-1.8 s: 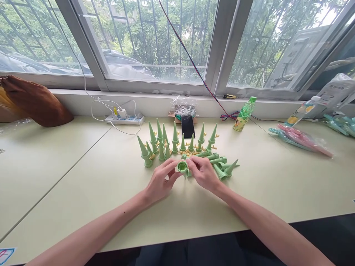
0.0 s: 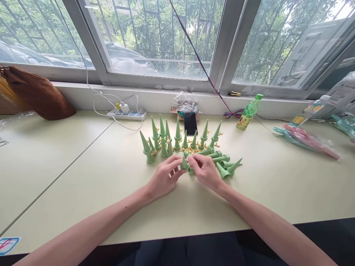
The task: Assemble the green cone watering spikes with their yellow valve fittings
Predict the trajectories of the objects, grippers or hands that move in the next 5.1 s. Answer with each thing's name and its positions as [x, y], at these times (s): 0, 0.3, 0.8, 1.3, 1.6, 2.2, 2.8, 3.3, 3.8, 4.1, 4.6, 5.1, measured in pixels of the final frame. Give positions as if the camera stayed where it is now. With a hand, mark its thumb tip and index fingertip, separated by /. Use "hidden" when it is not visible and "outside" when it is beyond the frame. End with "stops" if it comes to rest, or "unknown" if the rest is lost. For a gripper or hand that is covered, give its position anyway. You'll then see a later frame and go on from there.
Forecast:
left hand: [185, 170]/[189, 165] [183, 168]/[191, 160] [186, 169]/[183, 176] [186, 165]/[185, 172] [186, 165]/[187, 171] [183, 171]/[183, 174] [187, 167]/[183, 173] [186, 166]/[184, 172] [186, 168]/[177, 174] [187, 168]/[179, 173] [187, 165]/[184, 173] [187, 167]/[186, 175]
right hand: [189, 157]/[198, 168] [188, 156]/[196, 168] [187, 159]/[197, 171] [188, 162]/[198, 171] [188, 162]/[198, 171] [188, 160]/[198, 170] [187, 161]/[197, 171] [187, 163]/[197, 172] [187, 162]/[198, 170] [187, 162]/[198, 171] [182, 169]/[196, 174] [180, 171]/[195, 176]

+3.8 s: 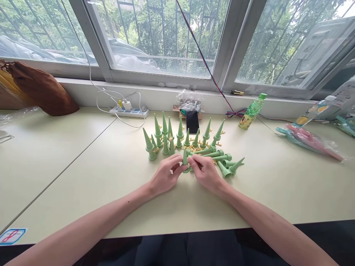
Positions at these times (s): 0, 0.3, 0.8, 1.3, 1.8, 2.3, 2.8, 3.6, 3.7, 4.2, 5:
green cone watering spike: [186, 162] [185, 162] [187, 160] [187, 159] [182, 155] [174, 154] [173, 154] stops
yellow valve fitting: [189, 165] [188, 165] [187, 163] [187, 166] [185, 158] [181, 158] stops
left hand: [188, 165]/[179, 171] [189, 165]/[180, 170] [189, 163]/[186, 171] [189, 164]/[188, 173] [186, 159]/[185, 161] [180, 157]/[179, 159] [178, 154]/[177, 153] [177, 154]/[176, 155] [178, 154]/[176, 154] stops
right hand: [189, 159]/[199, 168] [189, 160]/[199, 169] [183, 166]/[197, 172] [182, 169]/[196, 174] [186, 160]/[193, 167] [192, 155]/[191, 156] [184, 163]/[180, 157] [183, 164]/[181, 166] [183, 164]/[181, 167] [186, 163]/[182, 167] [189, 157]/[185, 158]

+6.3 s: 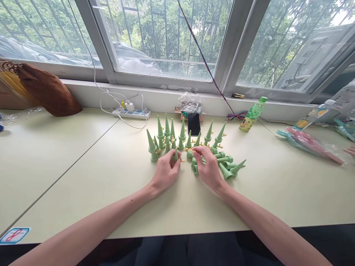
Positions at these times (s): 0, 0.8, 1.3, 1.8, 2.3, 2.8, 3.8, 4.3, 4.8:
left hand: [182, 159]/[181, 159] [180, 151]/[177, 154] [181, 153]/[178, 155] [181, 155]/[179, 156] [183, 157]/[181, 159] stops
right hand: [196, 153]/[192, 152] [192, 156]/[186, 157] [191, 158]/[185, 157] [188, 161]/[184, 160] [187, 160]/[190, 168] [186, 162]/[185, 163] [186, 161]/[189, 168] [186, 162]/[185, 162] [186, 161]/[185, 161]

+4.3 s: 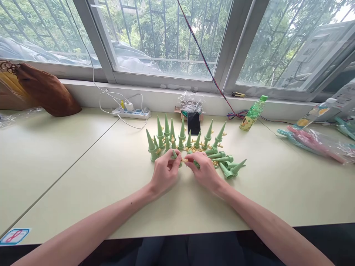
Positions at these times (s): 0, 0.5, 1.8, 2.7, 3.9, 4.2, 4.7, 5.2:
yellow valve fitting: [184, 160] [184, 160] [185, 160] [185, 161] [184, 162] [184, 163] [183, 165] [182, 167]
right hand: [186, 162]/[185, 162] [186, 161]/[185, 161] [186, 161]/[186, 162] [186, 163]/[185, 163] [186, 164]/[187, 166] [186, 164]/[190, 170] [185, 166]/[193, 174] [183, 167]/[191, 177]

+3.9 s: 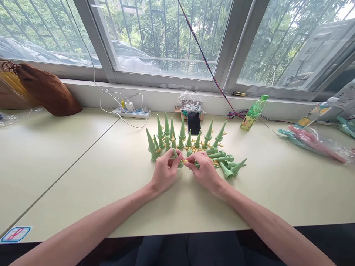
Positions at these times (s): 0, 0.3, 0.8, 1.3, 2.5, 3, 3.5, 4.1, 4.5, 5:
green cone watering spike: [178, 159] [178, 159] [180, 158] [180, 158] [179, 158] [178, 157] [175, 155] [173, 151] stops
yellow valve fitting: [184, 161] [184, 162] [184, 164] [183, 166] [182, 166] [183, 162] [181, 156] stops
left hand: [183, 156]/[181, 159] [182, 156]/[181, 158] [181, 154]/[182, 158] [181, 154]/[181, 159] [181, 155]/[180, 160] [180, 154]/[180, 158] [180, 154]/[179, 160] [182, 157]/[175, 159] [184, 165]/[185, 168] [184, 165]/[187, 164]
right hand: [186, 163]/[187, 165] [186, 163]/[190, 169] [185, 165]/[192, 173] [183, 167]/[191, 176] [182, 168]/[191, 178] [185, 163]/[193, 173] [193, 154]/[195, 163] [193, 155]/[193, 155] [189, 159]/[189, 149] [189, 160]/[186, 151]

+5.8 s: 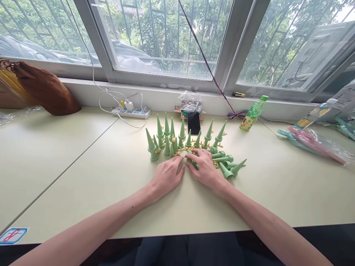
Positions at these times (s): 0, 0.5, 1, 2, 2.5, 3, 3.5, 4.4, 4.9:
green cone watering spike: [192, 157] [191, 158] [187, 158] [189, 155] [193, 159] [191, 166] [186, 159] stops
left hand: [183, 166]/[185, 162] [183, 166]/[187, 160] [180, 165]/[185, 158] [186, 159]/[184, 157] [189, 162]/[189, 168] [193, 163]/[193, 173] [189, 157]/[186, 165] stops
right hand: [188, 163]/[184, 158] [187, 164]/[182, 160] [186, 168]/[179, 166] [202, 150]/[199, 144] [201, 150]/[199, 146] [197, 153]/[194, 150] [200, 150]/[196, 148] [198, 157]/[194, 155] [195, 158]/[192, 154]

